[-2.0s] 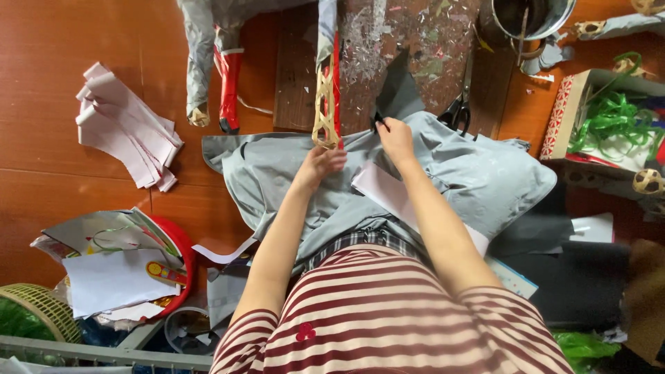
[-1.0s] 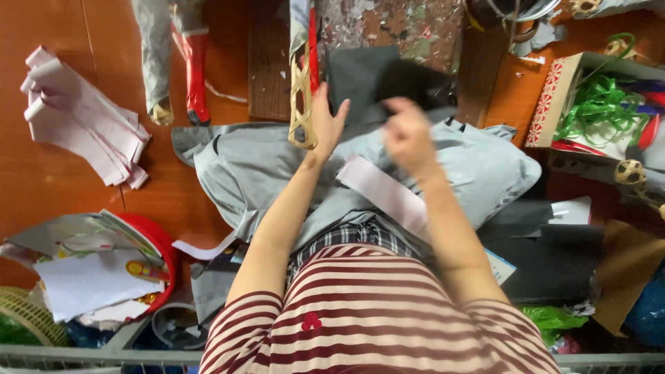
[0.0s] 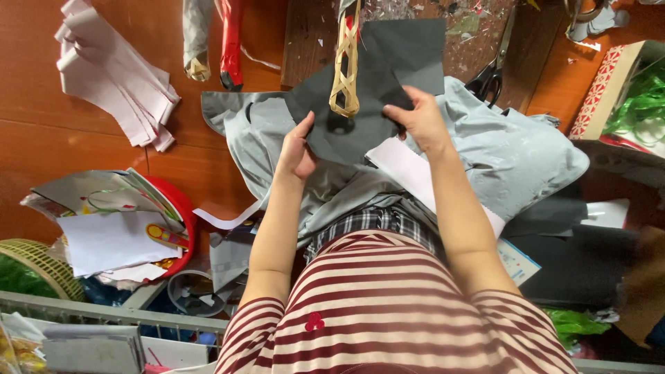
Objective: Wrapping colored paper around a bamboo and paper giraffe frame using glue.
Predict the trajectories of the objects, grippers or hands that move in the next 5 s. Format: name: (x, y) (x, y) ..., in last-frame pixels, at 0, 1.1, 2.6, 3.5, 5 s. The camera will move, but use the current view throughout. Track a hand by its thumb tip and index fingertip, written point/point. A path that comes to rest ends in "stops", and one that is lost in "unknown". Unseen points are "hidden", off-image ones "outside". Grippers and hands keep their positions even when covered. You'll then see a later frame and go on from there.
bamboo and paper giraffe frame: (348, 26) (355, 9) (346, 11) (345, 22) outside
black paper square: (359, 116) (340, 93) (354, 95) (343, 105) (332, 103)
red paper strip with white back: (418, 182) (418, 182) (418, 182) (418, 182) (583, 38)
left hand: (308, 113)/(327, 111) (343, 90)/(341, 81) (356, 72)/(350, 59) (360, 74)/(351, 61) (341, 66)/(351, 60)
right hand: (385, 109)/(385, 99) (360, 87)/(369, 86) (360, 95)/(362, 84) (390, 131)/(400, 128) outside

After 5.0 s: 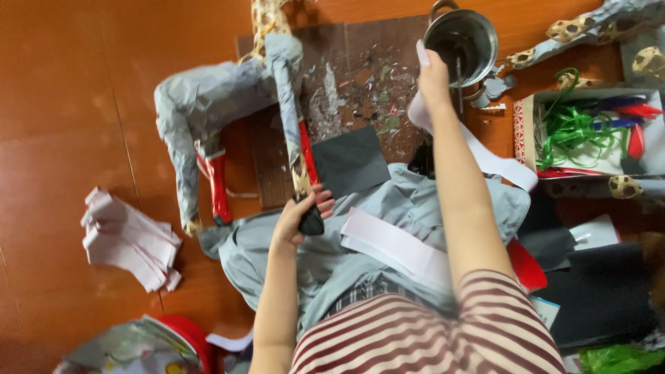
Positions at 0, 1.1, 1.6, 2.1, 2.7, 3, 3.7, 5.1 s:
bamboo and paper giraffe frame: (239, 91) (313, 137) (313, 137) (315, 140) (308, 138) (308, 136) (312, 124) (308, 120)
black paper square: (310, 218) (325, 220) (325, 220) (330, 221) (324, 226) (321, 229) (317, 227) (309, 263)
red paper strip with white back: (473, 151) (356, 197) (370, 198) (378, 203) (365, 188) (373, 189) (352, 189) (348, 164)
left hand: (311, 191)/(319, 184) (297, 199)/(301, 203) (300, 197)/(305, 202) (321, 202)/(309, 187) (330, 206)/(311, 187) (321, 208)/(309, 185) (303, 194)/(266, 177) (322, 188)/(304, 168)
right hand: (424, 63)/(421, 50) (337, 221)/(331, 211) (344, 201)/(341, 195) (345, 198)/(343, 193) (344, 203)/(340, 208) (313, 192)/(314, 189) (313, 186)/(308, 174) (309, 172)/(304, 174)

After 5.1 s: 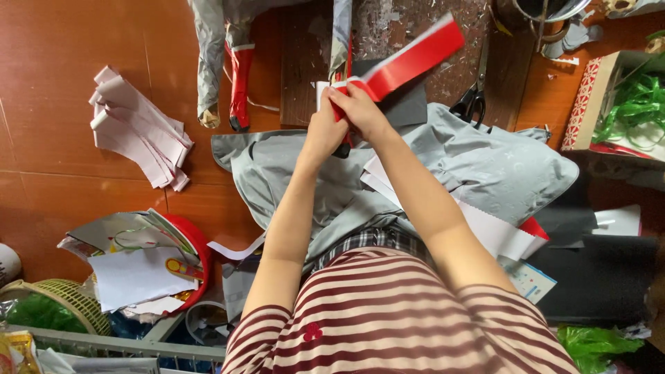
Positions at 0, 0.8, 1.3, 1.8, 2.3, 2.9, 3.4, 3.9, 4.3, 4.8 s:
bamboo and paper giraffe frame: (341, 21) outside outside outside outside outside outside outside outside outside
red paper strip with white back: (390, 75) (406, 60) (374, 82) (334, 93) (359, 47) (340, 70) (328, 91) (324, 113) (332, 105) (332, 89)
left hand: (345, 111)/(327, 84) (389, 71)/(389, 12) (340, 103)/(321, 78) (346, 110)/(312, 60) (361, 55)/outside (340, 82)/(317, 50) (343, 97)/(307, 45) (341, 16)/outside (348, 55)/(328, 26) (350, 69)/(314, 11)
right hand: (334, 89)/(327, 91) (355, 85)/(351, 77) (352, 95)/(348, 105) (330, 66)/(327, 70) (340, 73)/(343, 63) (353, 75)/(345, 88) (322, 55)/(318, 52) (336, 45)/(337, 44) (354, 47)/(352, 54) outside/(312, 5)

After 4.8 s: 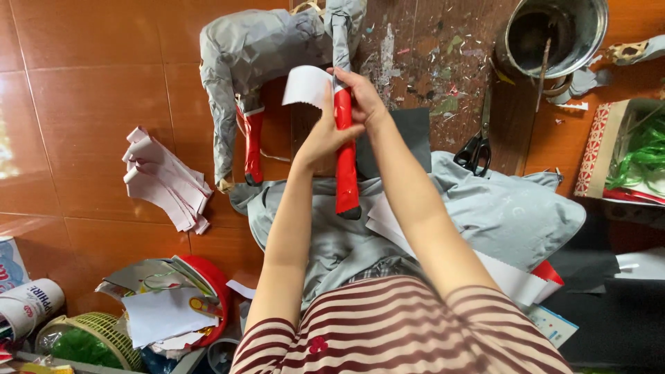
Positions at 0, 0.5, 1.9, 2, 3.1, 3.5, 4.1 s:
bamboo and paper giraffe frame: (286, 44) (271, 55) (282, 51) (282, 52) stops
red paper strip with white back: (345, 140) (334, 139) (344, 142) (343, 143) (343, 144) (343, 156) (343, 150)
thin glue brush: (542, 75) (542, 75) (352, 96) (377, 104) (525, 90) stops
left hand: (360, 124)/(329, 78) (320, 74)/(296, 46) (331, 86)/(331, 56) (332, 87)/(330, 55) (335, 83)/(332, 74) (347, 104)/(333, 93) (320, 88)/(298, 76)
right hand: (337, 67)/(328, 73) (450, 54)/(456, 53) (386, 124)/(377, 111) (391, 118)/(382, 107) (358, 98)/(357, 98) (353, 90)/(353, 88) (342, 84)/(351, 64)

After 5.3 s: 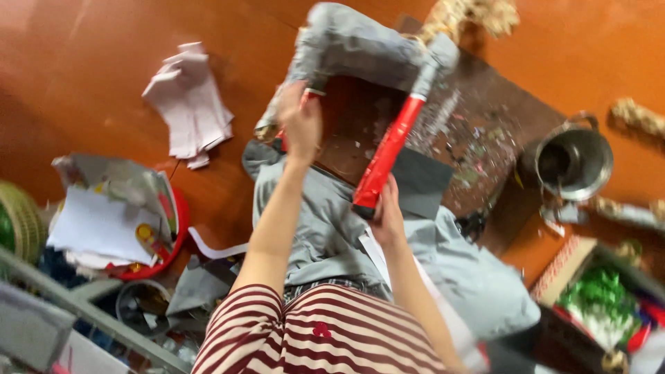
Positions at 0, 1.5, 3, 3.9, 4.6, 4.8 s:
bamboo and paper giraffe frame: (374, 52) (389, 107) (389, 107) (390, 99) (387, 103) (386, 97)
black paper square: (364, 211) (515, 201) stops
black paper square: (421, 182) (419, 153) (393, 167) (382, 157) (402, 172) (404, 170)
red paper strip with white back: (390, 154) (495, 149) stops
left hand: (315, 103)/(304, 84) (375, 239)/(379, 237) (365, 148)/(384, 153) (384, 153)/(388, 150) (395, 158)/(389, 141) (397, 157)/(391, 141)
right hand: (386, 183)/(386, 169) (414, 186)/(415, 174) (422, 182)/(405, 166) (393, 152)/(402, 149) (443, 178)/(439, 168) (401, 189)/(405, 186)

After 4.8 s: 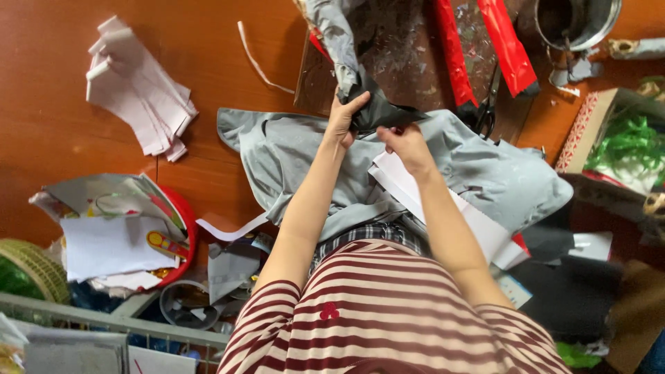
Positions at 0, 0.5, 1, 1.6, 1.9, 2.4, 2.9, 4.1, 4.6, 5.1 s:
bamboo and paper giraffe frame: (335, 26) outside outside outside outside outside outside outside outside outside
black paper square: (379, 109) (362, 125) (350, 126) (351, 130) (350, 135) (339, 136) (332, 136) (341, 124) (339, 136) (355, 133)
red paper strip with white back: (457, 213) (457, 213) (457, 213) (395, 211) (402, 196) (591, 77) (518, 84) (413, 138) (393, 144) (391, 126)
left hand: (367, 96)/(355, 78) (356, 113)/(356, 104) (352, 112)/(353, 101) (356, 109)/(357, 117) (356, 112)/(355, 119) (347, 115)/(347, 120) (338, 115)/(340, 122) (333, 95)/(348, 94) (304, 97)/(332, 101) (330, 110)/(334, 105)
right hand: (381, 130)/(385, 126) (361, 118)/(363, 107) (351, 113)/(351, 108) (398, 202)/(404, 179) (414, 177)/(415, 176) (642, 24)/(652, 16) outside (337, 119)/(324, 104) (342, 128)/(326, 117) (372, 123)/(367, 137)

